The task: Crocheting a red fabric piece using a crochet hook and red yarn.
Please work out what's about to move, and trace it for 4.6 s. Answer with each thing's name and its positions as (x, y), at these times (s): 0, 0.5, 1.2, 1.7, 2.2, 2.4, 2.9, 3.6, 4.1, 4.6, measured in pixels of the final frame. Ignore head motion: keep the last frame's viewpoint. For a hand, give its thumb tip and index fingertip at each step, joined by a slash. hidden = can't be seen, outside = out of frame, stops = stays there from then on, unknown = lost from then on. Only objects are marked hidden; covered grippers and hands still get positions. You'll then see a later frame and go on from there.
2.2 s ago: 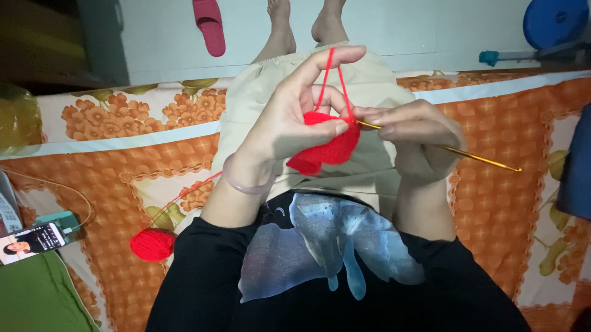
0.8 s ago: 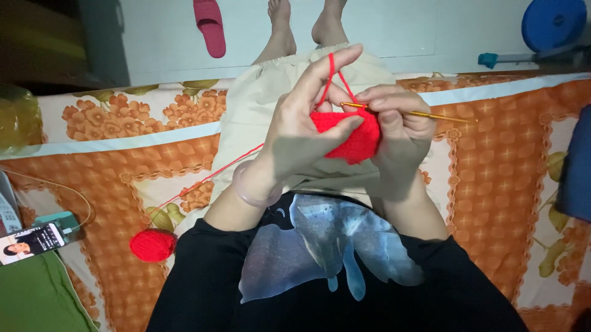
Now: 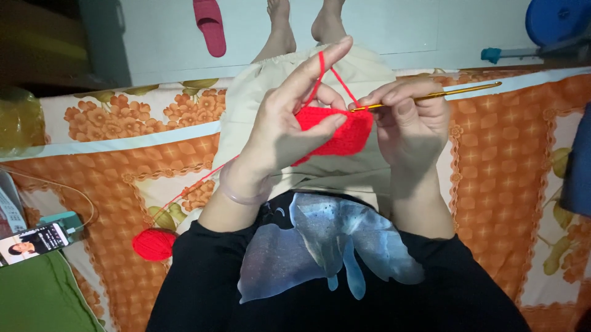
gold crochet hook: (426, 97) (434, 98) (406, 137) (398, 140) (421, 137) (427, 125) (415, 112) (406, 110) (418, 127) (425, 144)
red crocheted fabric piece: (336, 132) (333, 132) (338, 125) (353, 139) (337, 126) (337, 124) (348, 127) (346, 131) (335, 135) (334, 141)
left hand: (340, 118)/(343, 44) (336, 117)/(344, 44) (335, 104)/(344, 58) (360, 106)/(328, 45) (340, 106)/(332, 47) (339, 102)/(336, 52) (351, 107)/(344, 60) (353, 109)/(331, 46) (348, 118)/(340, 53) (347, 128)/(350, 67)
right hand: (403, 98)/(389, 102) (401, 104)/(386, 107) (369, 115)/(357, 112) (377, 115)/(373, 108) (402, 127)/(384, 125) (404, 119)/(388, 116) (394, 106)/(384, 105) (387, 106)/(373, 98) (388, 121)/(377, 115) (408, 132)/(381, 130)

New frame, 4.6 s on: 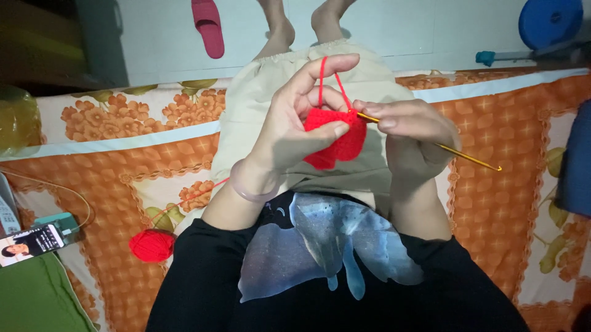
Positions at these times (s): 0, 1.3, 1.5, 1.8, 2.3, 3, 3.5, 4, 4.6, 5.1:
gold crochet hook: (425, 139) (413, 145) (410, 150) (409, 149) (425, 147) (404, 116) (406, 93) (410, 92) (433, 109) (398, 148)
red crocheted fabric piece: (335, 136) (347, 144) (344, 140) (337, 146) (325, 152) (348, 137) (338, 132) (333, 136) (337, 134) (335, 127)
left hand: (349, 123)/(351, 63) (359, 130)/(338, 76) (356, 125)/(333, 62) (349, 121)/(338, 66) (332, 132)/(352, 82) (356, 121)/(354, 74) (346, 118)/(350, 65) (339, 115)/(341, 63) (332, 117)/(341, 66) (326, 110)/(337, 65)
right hand: (409, 127)/(382, 126) (395, 137)/(387, 133) (391, 138)/(377, 131) (386, 136)/(377, 130) (409, 135)/(377, 138) (382, 114)/(371, 115) (390, 95)/(379, 102) (396, 96)/(382, 102) (397, 107)/(376, 112) (369, 117)/(352, 126)

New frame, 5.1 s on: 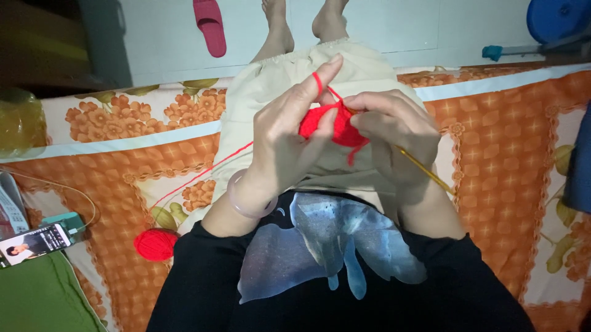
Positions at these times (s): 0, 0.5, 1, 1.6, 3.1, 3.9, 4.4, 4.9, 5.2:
gold crochet hook: (399, 148) (399, 155) (404, 143) (421, 130) (405, 120) (423, 136) (414, 152) (414, 157) (421, 143)
red crocheted fabric piece: (334, 126) (336, 126) (340, 143) (335, 126) (339, 123) (330, 139) (328, 134) (332, 135) (325, 137)
left hand: (326, 109)/(335, 63) (343, 111)/(321, 56) (346, 112)/(335, 55) (334, 99)/(332, 69) (350, 108)/(334, 61) (341, 121)/(349, 76) (342, 116)/(351, 71) (341, 121)/(355, 70) (333, 122)/(352, 87)
right hand: (369, 116)/(352, 125) (378, 124)/(357, 118) (384, 127)/(376, 127) (403, 124)/(386, 120) (380, 114)/(369, 107) (409, 127)/(380, 130) (392, 131)/(370, 135) (393, 139)/(374, 137) (426, 133)/(377, 137)

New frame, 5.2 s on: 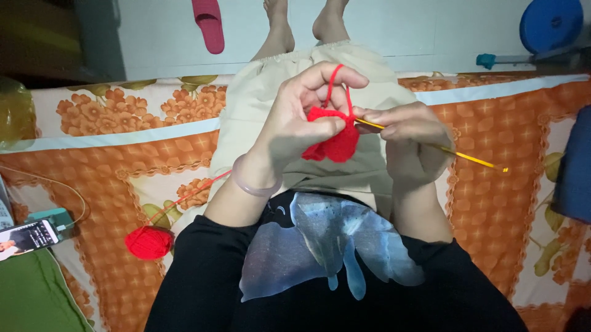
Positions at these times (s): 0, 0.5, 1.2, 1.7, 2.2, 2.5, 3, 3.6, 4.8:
gold crochet hook: (427, 144) (424, 113) (424, 144) (408, 154) (413, 163) (438, 136) (434, 121) (394, 185) (373, 227)
red crocheted fabric piece: (331, 136) (328, 136) (344, 134) (342, 133) (331, 132) (328, 136) (334, 132) (331, 175) (298, 197)
left hand: (340, 121)/(360, 86) (339, 120)/(363, 91) (362, 120)/(360, 95) (355, 119)/(358, 71) (334, 122)/(361, 80) (338, 127)/(375, 97) (345, 116)/(362, 77) (336, 163)/(318, 121) (308, 190)/(310, 142)
right hand: (432, 135)/(383, 137) (402, 110)/(384, 115) (385, 127)/(383, 128) (379, 130)/(369, 131) (391, 146)/(373, 140) (429, 132)/(387, 135) (393, 109)/(391, 116) (359, 174)/(357, 171) (336, 198)/(333, 202)

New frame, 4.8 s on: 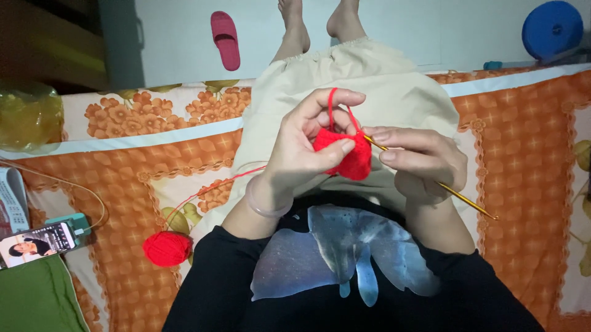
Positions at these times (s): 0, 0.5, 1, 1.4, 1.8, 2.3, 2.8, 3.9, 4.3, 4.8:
gold crochet hook: (428, 176) (436, 143) (412, 131) (409, 124) (400, 127) (391, 139) (393, 136) (296, 79) (275, 86) (263, 82)
red crocheted fabric piece: (345, 154) (332, 158) (346, 147) (359, 154) (355, 155) (354, 160) (350, 161) (327, 113) (330, 120) (332, 115)
left hand: (356, 145)/(358, 95) (346, 146)/(364, 106) (355, 142)/(360, 98) (361, 136)/(360, 100) (368, 140)/(371, 106) (365, 145)/(372, 112) (350, 140)/(352, 102) (261, 89)/(246, 66) (238, 98)/(219, 79) (227, 99)/(210, 82)
right hand: (388, 148)/(381, 159) (388, 140)/(384, 146) (388, 131)/(382, 132) (390, 126)/(376, 125) (381, 133)/(372, 137) (371, 149)/(357, 140) (376, 146)/(359, 129) (402, 114)/(402, 118) (414, 130)/(419, 119) (439, 121)/(442, 117)

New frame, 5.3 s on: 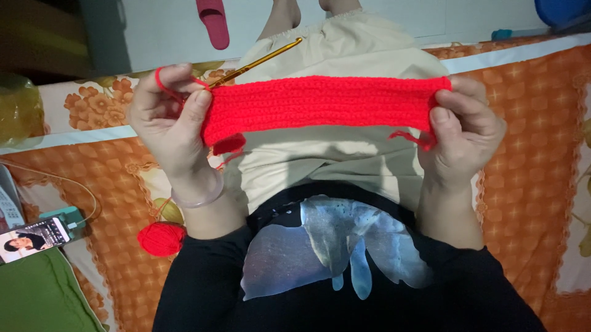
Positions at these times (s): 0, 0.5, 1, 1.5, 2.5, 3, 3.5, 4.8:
gold crochet hook: (245, 68) (265, 74) (275, 74) (287, 74) (390, 124) (382, 114) (386, 111) (386, 127)
red crocheted fabric piece: (319, 101) (331, 104) (339, 105) (345, 98) (348, 149) (359, 148) (351, 142) (352, 150)
left hand: (205, 89)/(183, 70) (223, 92)/(204, 74) (232, 92)/(214, 76) (246, 91)/(231, 76) (358, 128)/(367, 105) (350, 129)/(355, 93) (346, 128)/(339, 70) (344, 134)/(347, 73)
right hand: (438, 108)/(442, 94) (444, 108)/(447, 92) (453, 106)/(454, 94) (454, 108)/(511, 70) (379, 123)/(368, 111) (373, 117)/(370, 112) (385, 108)/(372, 106) (366, 124)/(368, 121)

